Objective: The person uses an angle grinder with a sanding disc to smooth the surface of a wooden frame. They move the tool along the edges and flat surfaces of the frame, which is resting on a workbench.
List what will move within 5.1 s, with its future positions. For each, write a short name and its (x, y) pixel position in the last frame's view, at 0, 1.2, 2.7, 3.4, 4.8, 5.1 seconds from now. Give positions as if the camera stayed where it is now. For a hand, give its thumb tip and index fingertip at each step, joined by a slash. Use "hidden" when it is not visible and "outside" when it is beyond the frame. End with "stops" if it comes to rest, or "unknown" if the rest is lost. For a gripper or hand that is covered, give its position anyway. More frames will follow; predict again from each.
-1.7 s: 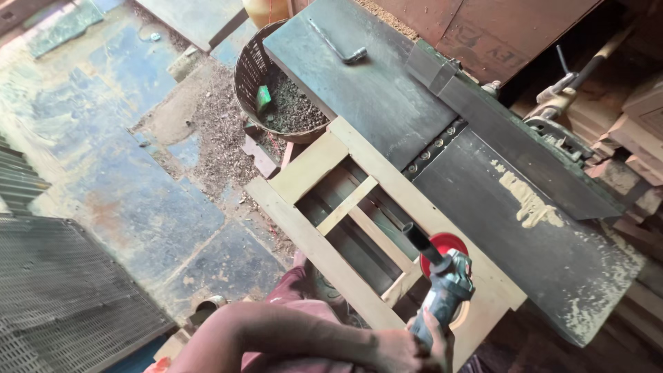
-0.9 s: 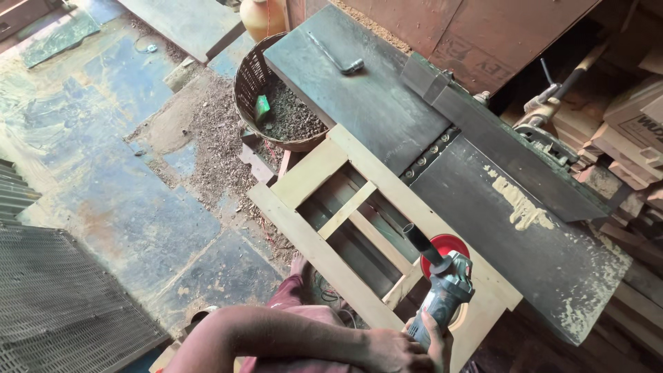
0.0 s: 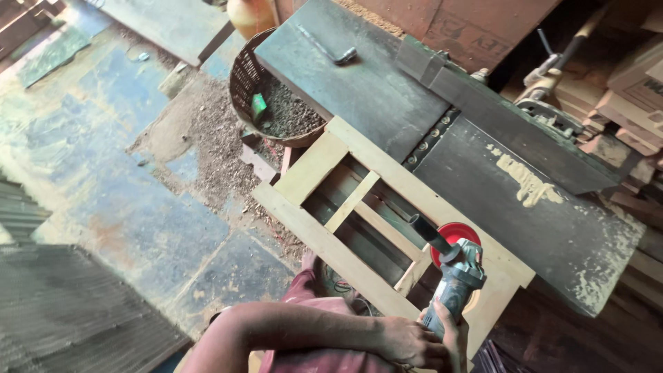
angle grinder with red sanding disc: (456, 280) (450, 282) (366, 262) (356, 242) (369, 219) (368, 219)
left hand: (423, 364)/(439, 362) (418, 366)/(430, 360) (331, 235)/(331, 234) (327, 206)/(329, 205) (343, 193)/(340, 191) (342, 192)/(339, 190)
right hand: (438, 304)/(430, 308) (436, 311)/(427, 308) (335, 319)/(376, 283) (322, 316)/(366, 270) (356, 228)/(351, 241) (353, 228)/(346, 243)

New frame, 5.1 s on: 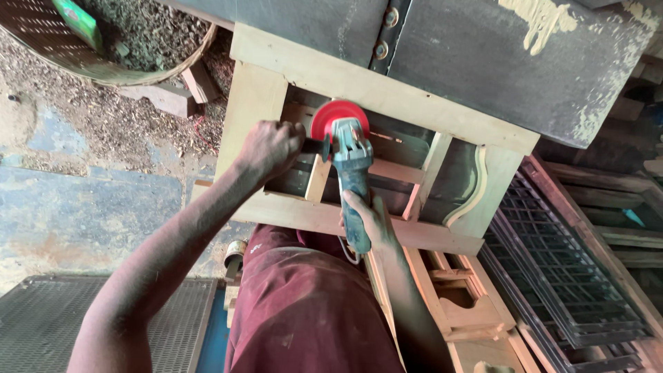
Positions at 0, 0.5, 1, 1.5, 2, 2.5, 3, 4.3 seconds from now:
angle grinder with red sanding disc: (352, 164) (353, 172) (349, 177) (348, 187) (353, 156) (347, 185) (344, 208) (360, 166)
left hand: (297, 140)/(291, 138) (301, 145)/(291, 146) (295, 149)/(286, 152) (296, 154)/(286, 158) (301, 124)/(288, 130) (291, 160)/(285, 164) (290, 181)/(285, 184) (305, 140)/(293, 148)
right hand: (347, 195)/(344, 207) (350, 201)/(346, 209) (346, 209)/(342, 214) (346, 217)/(342, 222) (352, 189)/(347, 201) (344, 219)/(340, 226) (341, 241)/(339, 243) (358, 204)/(355, 212)

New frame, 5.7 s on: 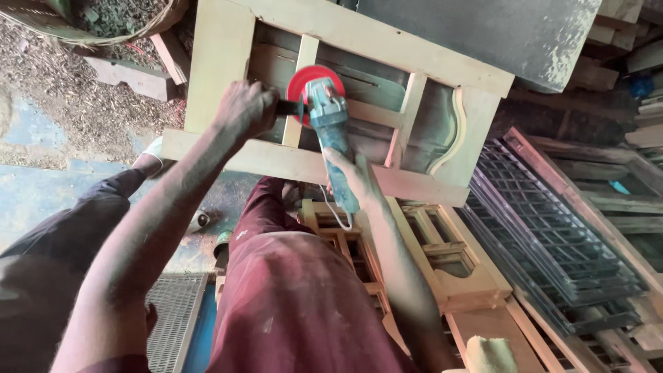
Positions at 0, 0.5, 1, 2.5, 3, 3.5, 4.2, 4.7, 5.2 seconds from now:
angle grinder with red sanding disc: (329, 122) (333, 104) (321, 166) (307, 184) (311, 195) (300, 203) (287, 211) (206, 193) (202, 193)
left hand: (273, 99)/(265, 106) (271, 82)/(259, 94) (262, 144)/(261, 146) (249, 166)/(244, 170) (260, 187)/(253, 181) (242, 192)/(241, 191) (232, 203)/(227, 204) (150, 204)/(148, 209) (150, 204)/(147, 211)
right hand: (328, 151)/(329, 158) (335, 134)/(335, 147) (321, 195)/(321, 196) (307, 217)/(311, 216) (311, 228)/(313, 224) (299, 238)/(308, 232) (285, 245)/(293, 232) (209, 228)/(231, 216) (204, 227)/(228, 215)

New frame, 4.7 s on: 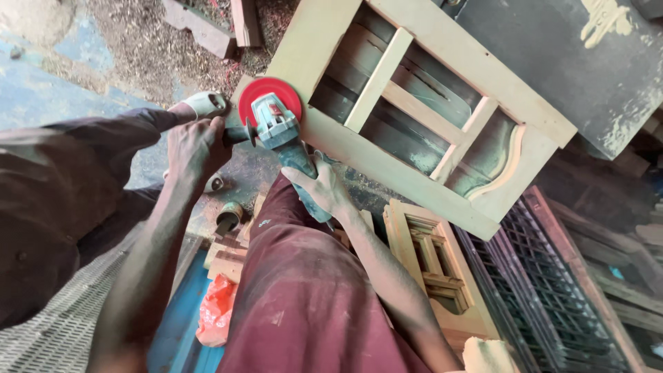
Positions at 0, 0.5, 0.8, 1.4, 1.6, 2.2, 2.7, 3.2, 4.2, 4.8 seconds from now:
angle grinder with red sanding disc: (283, 139) (278, 138) (290, 142) (305, 161) (281, 139) (291, 151) (315, 173) (321, 177) (349, 201) (372, 212)
left hand: (223, 131)/(218, 135) (221, 131)/(215, 137) (230, 134)/(224, 142) (246, 148)/(238, 156) (219, 129)/(219, 130) (229, 135)/(223, 141) (261, 154)/(252, 157) (268, 157)/(260, 158) (301, 178)/(296, 175) (331, 192)/(320, 185)
right hand: (288, 171)/(298, 169) (281, 169)/(294, 167) (295, 175)/(304, 173) (306, 192)/(313, 190) (284, 173)/(292, 171) (292, 183)/(300, 182) (315, 204)/(317, 206) (320, 206)/(321, 203) (347, 228)/(344, 225) (369, 241)/(366, 237)

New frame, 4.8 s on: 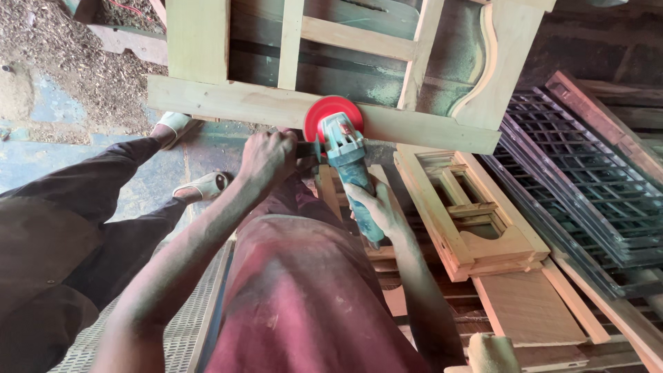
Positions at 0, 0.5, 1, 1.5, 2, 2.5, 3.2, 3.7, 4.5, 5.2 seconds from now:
angle grinder with red sanding disc: (347, 156) (299, 159) (302, 161) (398, 173) (329, 160) (323, 157) (335, 162) (320, 155) (336, 127) (346, 88)
left hand: (299, 152)/(285, 148) (242, 162)/(232, 159) (240, 157)/(236, 167) (341, 164)/(342, 159) (264, 153)/(260, 160) (261, 152)/(258, 155) (277, 155)/(274, 155) (260, 148)/(255, 152) (278, 123)/(268, 121) (278, 76)/(275, 84)
right hand: (348, 188)/(350, 185) (304, 193)/(309, 185) (302, 194)/(310, 187) (396, 202)/(393, 202) (331, 191)/(333, 188) (326, 185)/(329, 189) (331, 192)/(338, 197) (322, 182)/(326, 185) (337, 156)/(339, 163) (348, 114)/(347, 127)

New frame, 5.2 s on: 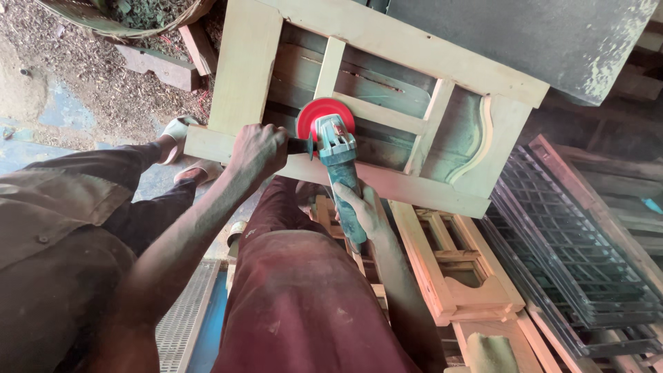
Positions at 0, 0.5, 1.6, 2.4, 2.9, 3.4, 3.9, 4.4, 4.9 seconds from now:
angle grinder with red sanding disc: (339, 159) (347, 137) (357, 95) (338, 173) (339, 149) (363, 149) (394, 148) (402, 129) (447, 149)
left hand: (278, 141)/(274, 146) (289, 118)/(283, 124) (300, 77)/(286, 86) (278, 155)/(274, 158) (280, 131)/(276, 133) (306, 134)/(300, 140) (333, 136)/(329, 141) (341, 124)/(333, 131) (391, 138)/(386, 146)
right hand: (339, 185)/(337, 193) (347, 165)/(346, 171) (358, 121)/(354, 133) (337, 200)/(338, 204) (341, 180)/(343, 182) (365, 175)/(365, 179) (397, 175)/(395, 178) (419, 154)/(411, 166) (460, 173)/(451, 179)

